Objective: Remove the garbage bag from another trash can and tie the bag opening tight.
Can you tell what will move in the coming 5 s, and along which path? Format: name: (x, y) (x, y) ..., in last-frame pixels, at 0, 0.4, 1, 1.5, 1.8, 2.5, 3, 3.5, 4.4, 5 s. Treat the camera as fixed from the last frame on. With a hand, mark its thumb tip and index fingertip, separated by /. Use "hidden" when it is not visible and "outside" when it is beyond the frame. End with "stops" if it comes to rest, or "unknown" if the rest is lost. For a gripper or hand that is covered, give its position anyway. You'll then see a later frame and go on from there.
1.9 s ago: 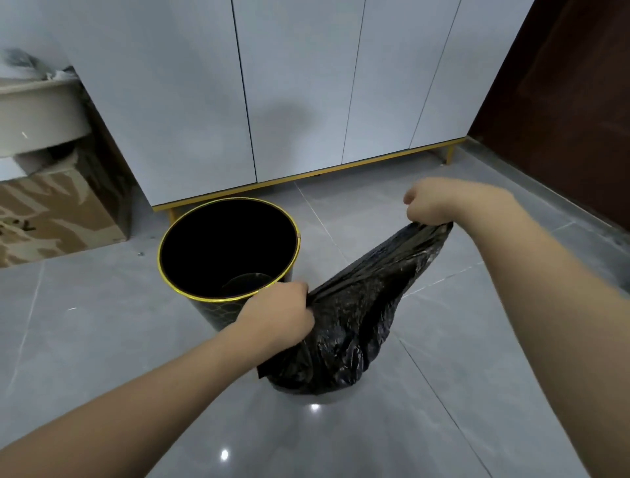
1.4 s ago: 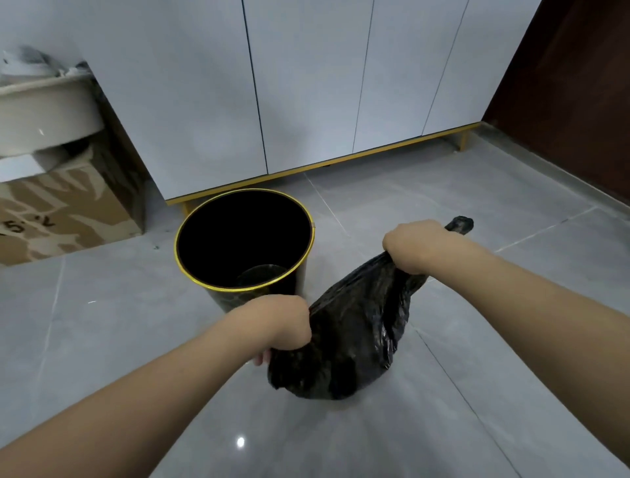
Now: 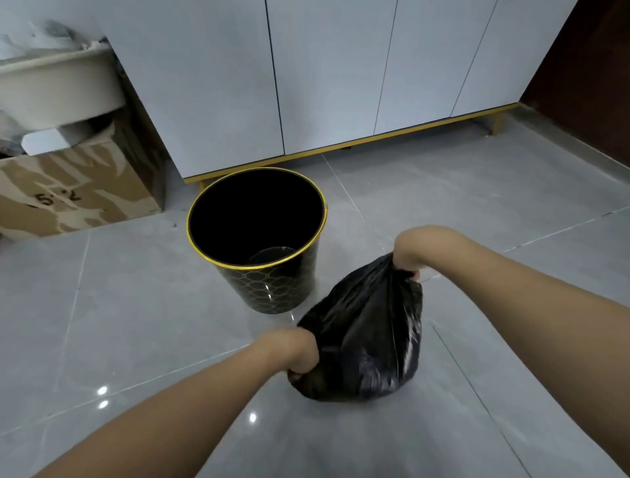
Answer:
black garbage bag: hidden (367, 314) (366, 299) (366, 300) (399, 328) (358, 331) (347, 328) (335, 327) (328, 323) (332, 333)

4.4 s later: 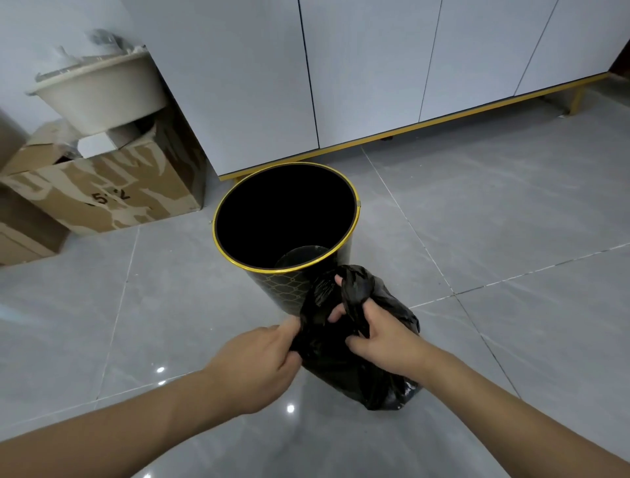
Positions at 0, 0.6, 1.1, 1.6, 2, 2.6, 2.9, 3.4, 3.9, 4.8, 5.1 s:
black garbage bag: (356, 337) (360, 349) (357, 351) (383, 367) (387, 358) (399, 358) (398, 354) (407, 357) (397, 338) (393, 341) (389, 350)
left hand: (296, 344)/(291, 346) (291, 358)/(288, 353) (314, 300)/(325, 308) (336, 291)/(348, 297) (364, 289)/(379, 293) (386, 314)/(395, 297) (375, 307)/(384, 296) (398, 298)/(397, 319) (345, 335)/(339, 327) (366, 361)/(371, 357) (355, 344)/(349, 347)
right hand: (349, 336)/(333, 278) (328, 357)/(332, 328) (362, 369)/(339, 349) (383, 338)/(392, 334) (408, 334)/(402, 317) (410, 327)/(408, 329) (431, 324)/(432, 330) (417, 295)/(423, 310) (434, 308)/(465, 331) (402, 333)/(392, 335) (380, 363)/(379, 353)

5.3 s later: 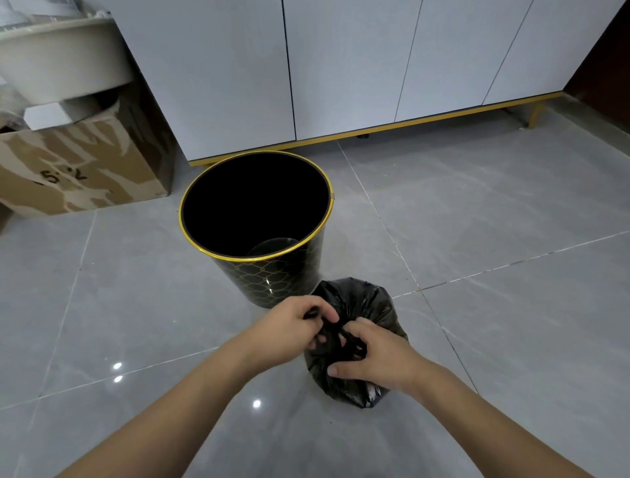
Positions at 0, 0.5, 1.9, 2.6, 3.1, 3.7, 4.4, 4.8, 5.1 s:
black garbage bag: (354, 343) (343, 355) (366, 363) (374, 366) (382, 363) (375, 360) (359, 357) (359, 356) (358, 351)
left hand: (318, 316)/(337, 321) (329, 309)/(337, 316) (357, 318)/(365, 312) (346, 336)/(352, 318) (376, 334)/(371, 323) (372, 311)/(374, 316) (338, 313)/(339, 328) (330, 337)/(328, 350) (324, 322)/(334, 321)
right hand: (328, 371)/(341, 350) (374, 336)/(367, 329) (380, 330)/(372, 331) (389, 329)/(374, 326) (396, 322)/(387, 325) (401, 325)/(389, 308) (390, 313)/(376, 314) (402, 317)/(393, 320) (401, 308)/(394, 311)

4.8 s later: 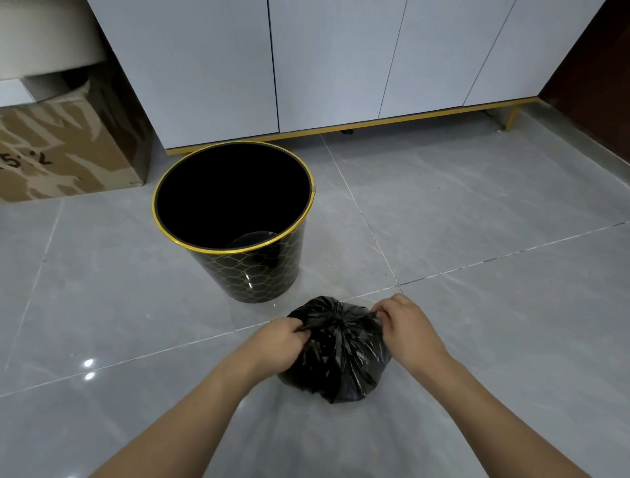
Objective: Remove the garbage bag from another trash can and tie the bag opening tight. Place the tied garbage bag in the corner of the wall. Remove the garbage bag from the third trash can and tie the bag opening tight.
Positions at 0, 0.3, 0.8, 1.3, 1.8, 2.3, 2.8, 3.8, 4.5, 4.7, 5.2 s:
black garbage bag: (337, 350) (335, 345) hidden hidden hidden hidden hidden outside outside outside outside
left hand: (308, 331)/(306, 344) (302, 316)/(312, 315) unknown

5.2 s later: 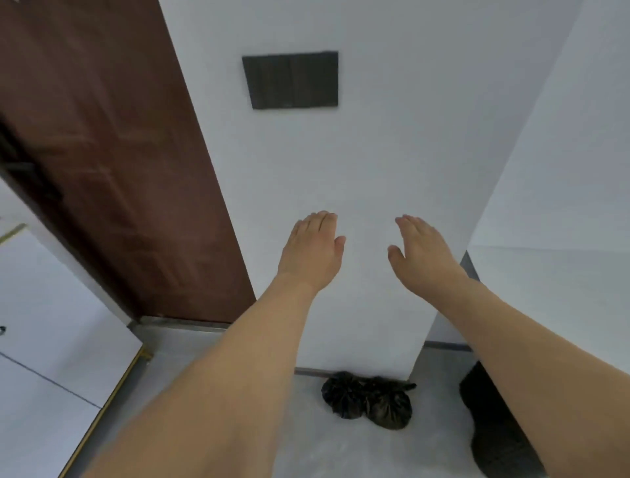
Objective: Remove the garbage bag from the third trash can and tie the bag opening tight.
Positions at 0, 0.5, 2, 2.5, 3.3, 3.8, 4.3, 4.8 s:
left hand: (338, 233)/(330, 212) (264, 195)/(254, 166) unknown
right hand: (393, 243)/(400, 216) (333, 218)/(345, 182) unknown

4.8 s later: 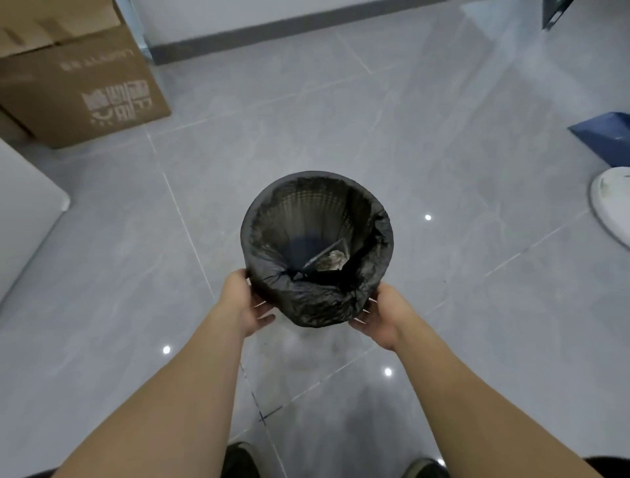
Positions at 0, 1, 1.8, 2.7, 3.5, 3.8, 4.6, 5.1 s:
thin translucent black garbage bag: (317, 250) (318, 244) (336, 218) (617, 239) (506, 311) (523, 306) (554, 312) (548, 315)
left hand: (256, 273)/(275, 280) (271, 292)/(285, 298) (303, 122)/(291, 131) outside (456, 287)/(442, 277) (496, 235)/(505, 232) (475, 292)/(488, 299) (535, 357)/(512, 275)
right hand: (364, 286)/(351, 289) (366, 282)/(353, 274) (417, 181)/(422, 191) outside outside outside outside outside

